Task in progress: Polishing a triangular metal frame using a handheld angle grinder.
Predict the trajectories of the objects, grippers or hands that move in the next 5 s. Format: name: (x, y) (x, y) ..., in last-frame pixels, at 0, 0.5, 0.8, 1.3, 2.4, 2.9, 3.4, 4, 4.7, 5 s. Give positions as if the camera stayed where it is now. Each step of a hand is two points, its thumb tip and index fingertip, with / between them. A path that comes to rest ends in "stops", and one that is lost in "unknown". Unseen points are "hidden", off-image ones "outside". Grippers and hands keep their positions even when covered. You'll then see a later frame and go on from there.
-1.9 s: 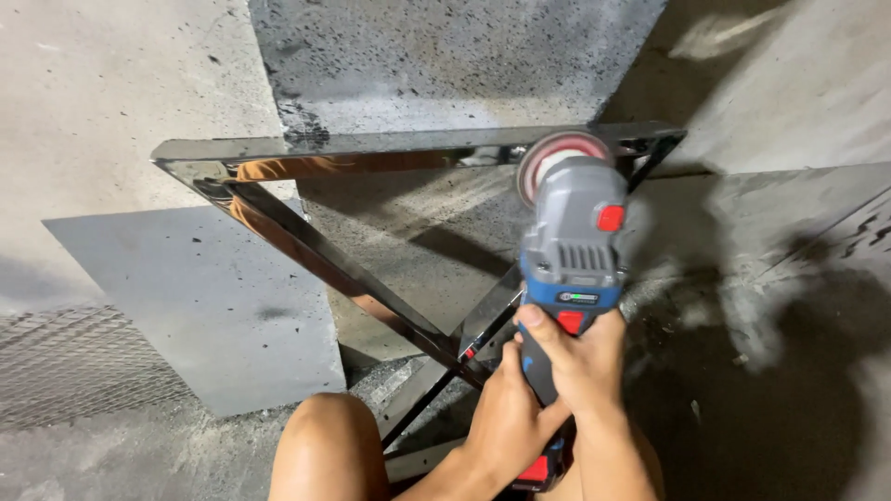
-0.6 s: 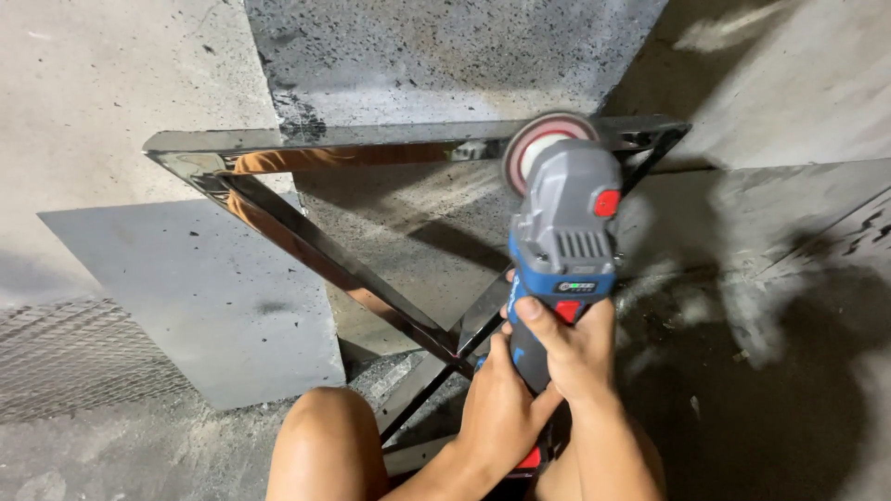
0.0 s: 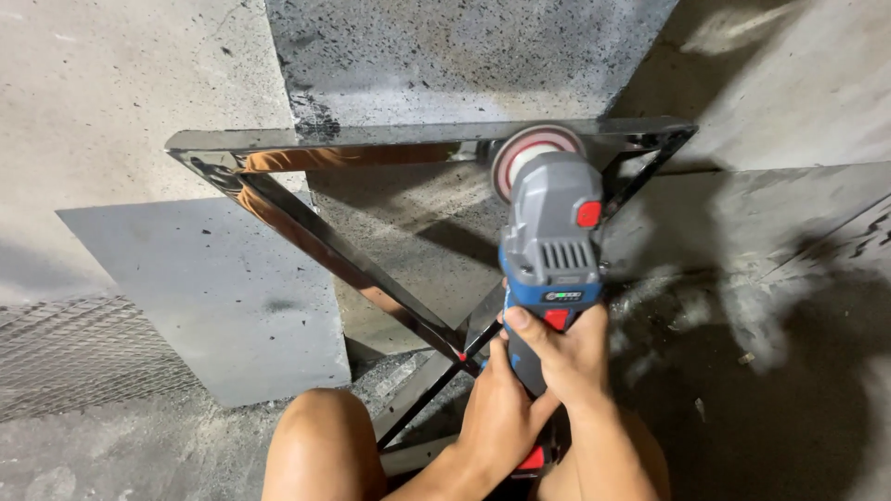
blue and grey cordless angle grinder: (554, 277) (567, 270) (555, 272) (563, 270) (577, 275) (548, 268) (549, 271) (553, 270) (565, 269) (556, 268)

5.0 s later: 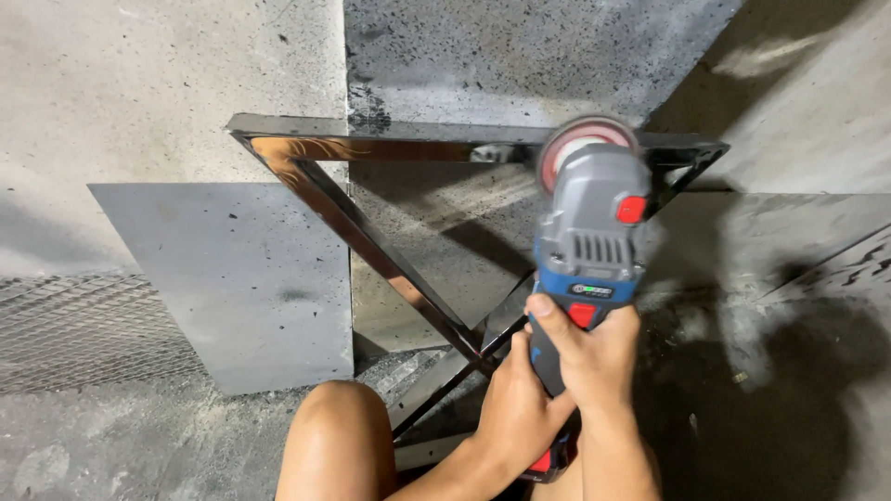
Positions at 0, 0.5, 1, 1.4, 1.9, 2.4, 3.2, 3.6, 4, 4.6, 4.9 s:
blue and grey cordless angle grinder: (588, 273) (594, 269) (605, 273) (587, 273) (600, 274) (602, 270) (643, 274) (635, 276) (625, 270) (642, 271) (604, 277)
left hand: (582, 383)/(540, 337) (584, 383)/(537, 327) (590, 385)/(544, 331) (590, 380)/(543, 328) (598, 377)/(551, 329) (602, 374)/(555, 329) (628, 390)/(577, 337) (624, 387)/(576, 340) (616, 381)/(572, 335) (615, 382)/(572, 328) (607, 378)/(572, 342)
right hand: (536, 297)/(544, 294) (545, 292)/(549, 287) (555, 293)/(555, 287) (541, 297)/(552, 303) (556, 296)/(560, 286) (558, 294)/(565, 289) (599, 293)/(602, 282) (589, 294)/(593, 294) (575, 289)/(584, 295) (590, 283)/(596, 287) (558, 295)/(580, 292)

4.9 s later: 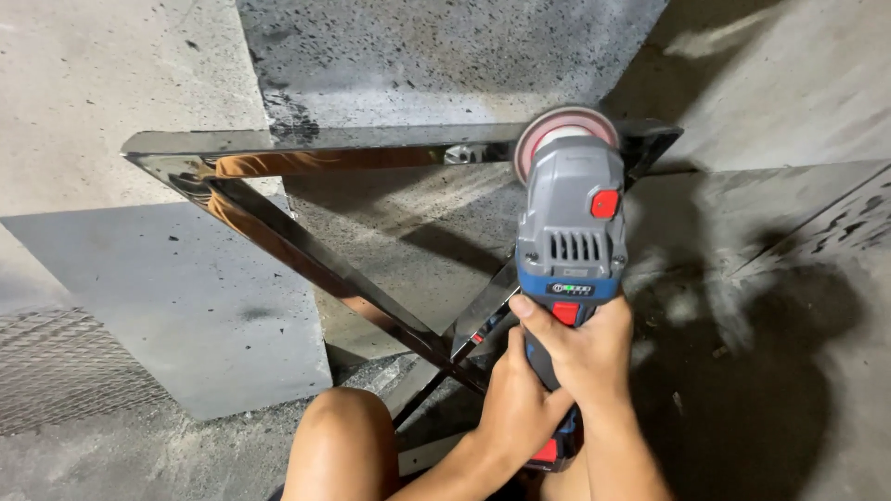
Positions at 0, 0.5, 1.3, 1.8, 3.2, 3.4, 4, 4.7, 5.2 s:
blue and grey cordless angle grinder: (568, 271) (577, 267) (587, 264) (591, 263) (602, 267) (579, 275) (592, 274) (574, 270) (572, 272)
left hand: (579, 374)/(543, 339) (586, 376)/(542, 337) (584, 379)/(528, 328) (581, 379)/(528, 327) (589, 382)/(537, 328) (583, 383)/(543, 345) (592, 384)/(539, 333) stops
right hand: (521, 295)/(544, 289) (528, 295)/(543, 296) (536, 292)/(538, 276) (538, 289)/(538, 277) (549, 288)/(556, 285) (532, 300)/(544, 305) (545, 299)/(549, 299) (529, 299)/(532, 283) (526, 300)/(538, 303)

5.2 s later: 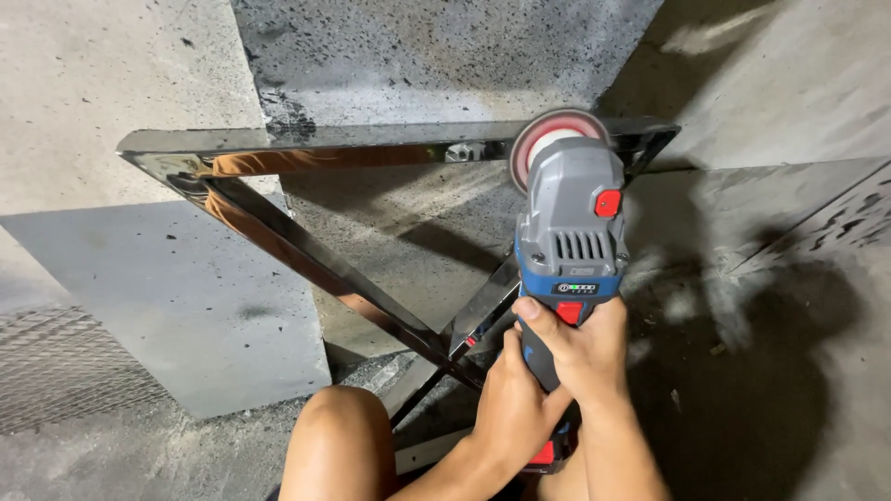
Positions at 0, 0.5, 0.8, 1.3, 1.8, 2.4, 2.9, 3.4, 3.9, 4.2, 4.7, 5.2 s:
blue and grey cordless angle grinder: (569, 270) (569, 272) (592, 267) (588, 264) (591, 264) (635, 299) (651, 319) (588, 294) (568, 285) (563, 285) (556, 286) (561, 279)
left hand: (578, 375)/(535, 336) (577, 373)/(532, 332) (583, 375)/(533, 325) (586, 372)/(536, 326) (585, 374)/(535, 325) (600, 403)/(559, 344) outside unknown
right hand: (524, 298)/(536, 301) (523, 299)/(533, 289) (543, 291)/(544, 282) (541, 290)/(542, 277) (541, 290)/(543, 287) (594, 324)/(590, 298) (594, 329)/(602, 312) (531, 300)/(536, 311) (521, 294)/(528, 306) (516, 293)/(520, 307) (508, 293)/(514, 309) (514, 299)/(515, 305)

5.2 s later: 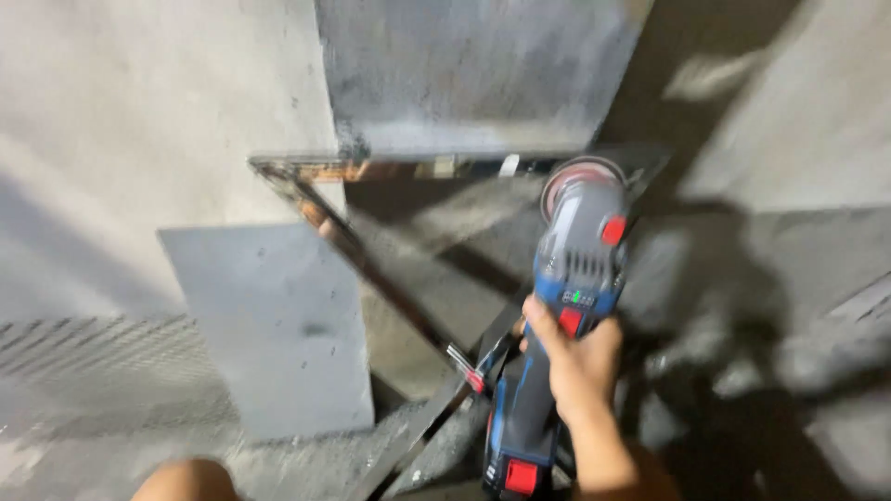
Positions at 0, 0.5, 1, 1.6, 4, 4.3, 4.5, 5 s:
blue and grey cordless angle grinder: (574, 288) (583, 302) (605, 295) (585, 278) (643, 311) (634, 300) (637, 303) (610, 299)
left hand: (285, 411)/(316, 431) outside (598, 462)/(550, 365) (579, 404)/(551, 349) (561, 358)/(552, 363) (555, 398)/(555, 396) (576, 416)/(564, 412) (577, 426)/(555, 361)
right hand: (530, 304)/(534, 315) (539, 310)/(545, 323) (559, 310)/(562, 318) (538, 293)/(549, 293) unknown

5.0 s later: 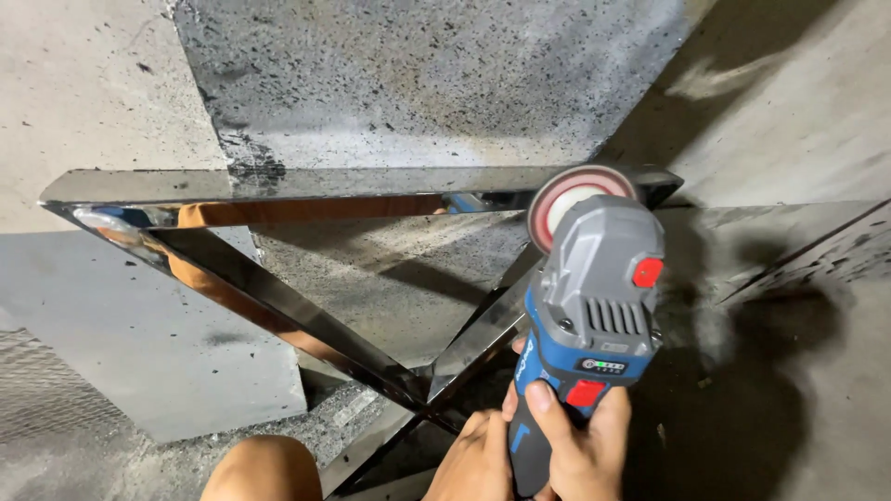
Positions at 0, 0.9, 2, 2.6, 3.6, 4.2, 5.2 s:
blue and grey cordless angle grinder: (589, 342) (596, 336) (605, 331) (581, 337) (596, 331) (585, 332) (575, 337)
left hand: (538, 468)/(515, 386) (538, 468)/(516, 409) (550, 479)/(522, 373) (549, 473)/(521, 380) (559, 466)/(534, 377) (556, 463)/(529, 375) (552, 474)/(524, 381)
right hand: (532, 383)/(526, 353) (541, 374)/(535, 343) (554, 367)/(548, 340) (534, 370)/(546, 350) (548, 364)/(558, 340) (541, 365)/(551, 348) (532, 373)/(549, 354)

